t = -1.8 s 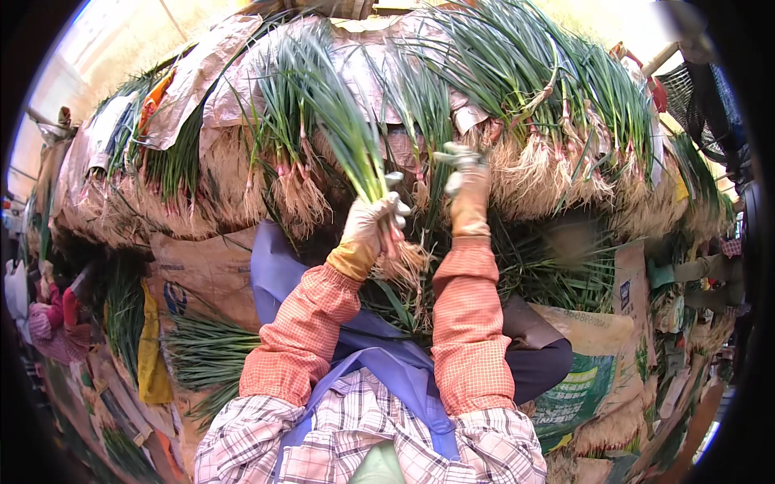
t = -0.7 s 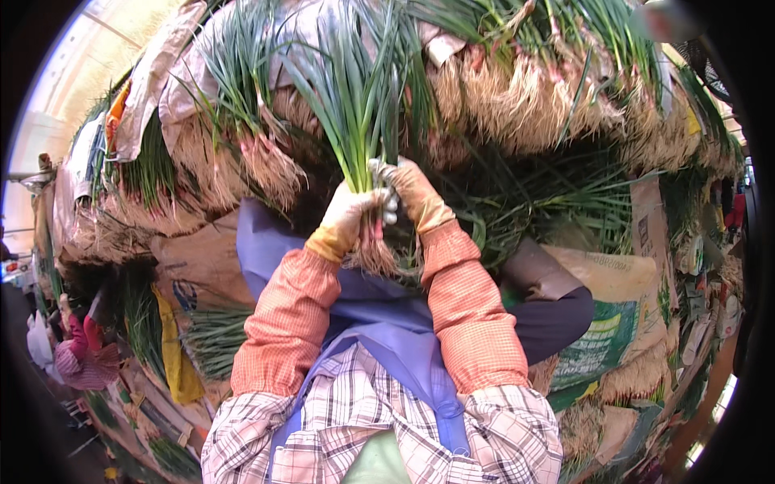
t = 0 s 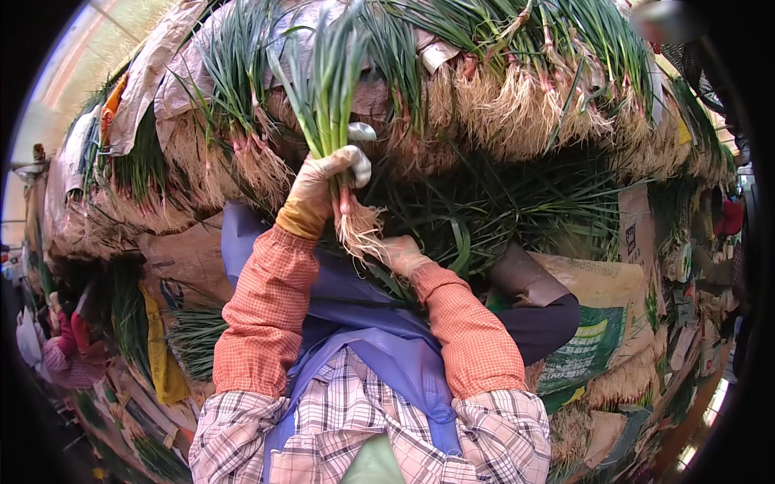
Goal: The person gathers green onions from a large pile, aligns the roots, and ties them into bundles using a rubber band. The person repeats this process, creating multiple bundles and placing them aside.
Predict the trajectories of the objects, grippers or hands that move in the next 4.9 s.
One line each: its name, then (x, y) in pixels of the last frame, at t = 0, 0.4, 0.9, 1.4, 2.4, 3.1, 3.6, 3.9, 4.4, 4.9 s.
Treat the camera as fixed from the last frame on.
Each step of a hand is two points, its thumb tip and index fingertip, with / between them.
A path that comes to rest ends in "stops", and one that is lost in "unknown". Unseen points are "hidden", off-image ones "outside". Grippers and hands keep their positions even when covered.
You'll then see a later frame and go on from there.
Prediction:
bunch of green onions: (327, 127) (330, 112) (332, 110) (333, 139) (321, 134) (296, 120) (346, 92) (345, 112) (232, 78) (272, 89)
single green onion: hidden hidden hidden hidden (395, 71) (395, 71) (405, 98) (412, 109) hidden hidden
left hand: (349, 151)/(362, 137) (356, 133)/(369, 119) (370, 145)/(372, 143) (364, 175)/(369, 171) (361, 162)/(364, 158) (337, 154)/(340, 140) (376, 121)/(382, 121) (376, 152)/(380, 147) (266, 97)/(268, 98) (321, 117)/(321, 108)
right hand: (388, 250)/(384, 242) (394, 133)/(407, 127) (384, 141)/(389, 143) (370, 133)/(365, 137) (370, 124)/(368, 136) (378, 220)/(374, 205) (403, 152)/(392, 146) (412, 159)/(398, 155) (415, 230)/(412, 212) (382, 135)/(386, 137)

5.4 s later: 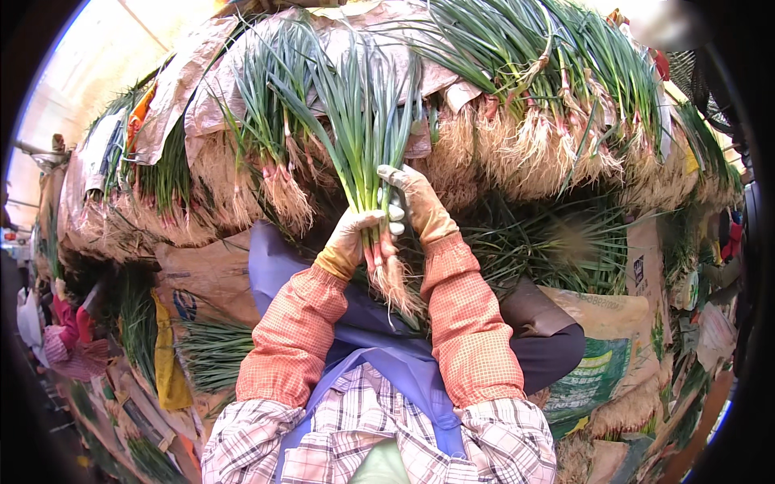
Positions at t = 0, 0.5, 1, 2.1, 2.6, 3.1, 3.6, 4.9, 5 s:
bunch of green onions: (364, 169) (381, 161) (301, 119) (265, 97) (200, 54) (314, 117) (340, 169) (337, 169) (318, 154)
small handful of green onions: hidden hidden hidden (495, 64) (525, 52) (422, 96) (431, 124) stops
left hand: (378, 213)/(389, 200) (406, 216)/(401, 198) (328, 158)/(320, 142) (302, 124)/(302, 122) (233, 61)/(249, 64) (350, 139)/(359, 129) (377, 204)/(375, 194) (359, 204)/(378, 190) (346, 187)/(366, 180)
right hand: (389, 170)/(381, 173) (413, 174)/(414, 173) (410, 96)/(387, 75) (413, 179)/(419, 176) (534, 73)/(555, 73) (421, 154)/(430, 130) (385, 219)/(387, 216) (414, 190)/(417, 171) (420, 161)/(428, 155)

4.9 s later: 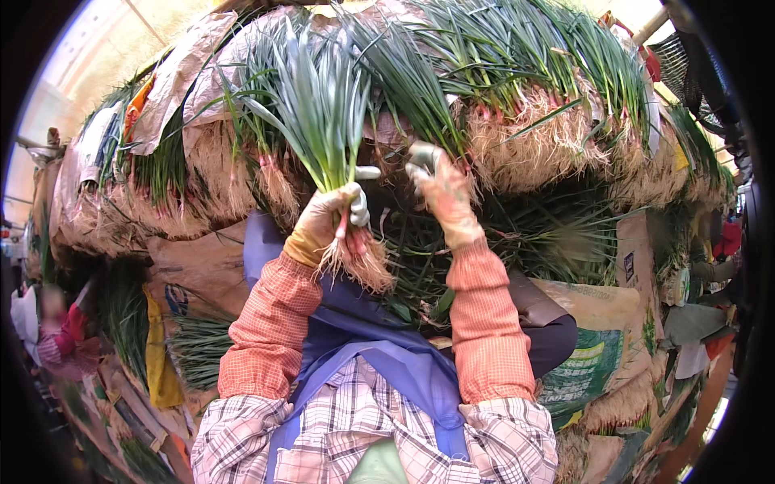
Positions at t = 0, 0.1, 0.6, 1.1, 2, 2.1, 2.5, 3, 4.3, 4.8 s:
bunch of green onions: (332, 157) (314, 141) (331, 162) (344, 171) (333, 158) (334, 168) (330, 181) (346, 179) (333, 168) (337, 159)
small handful of green onions: (424, 106) (424, 106) (424, 106) (424, 106) (424, 106) (424, 106) (424, 106) (424, 106) (424, 106) (399, 118)
left hand: (353, 190)/(371, 178) (340, 173)/(360, 167) (359, 192)/(368, 189) (372, 199)/(380, 197) (369, 184)/(376, 174) (367, 194)/(370, 182) (362, 208)/(363, 198) (369, 202)/(378, 210) (358, 195)/(371, 203) (360, 187)/(371, 171)
right hand: (405, 181)/(408, 163) (411, 153)/(419, 147) (423, 183)/(408, 187) (450, 187)/(439, 178) (470, 145)/(480, 129) (451, 144)/(461, 133) (390, 171)/(392, 178) (400, 173)/(402, 174) (388, 169)/(382, 170) (392, 158)/(398, 155)

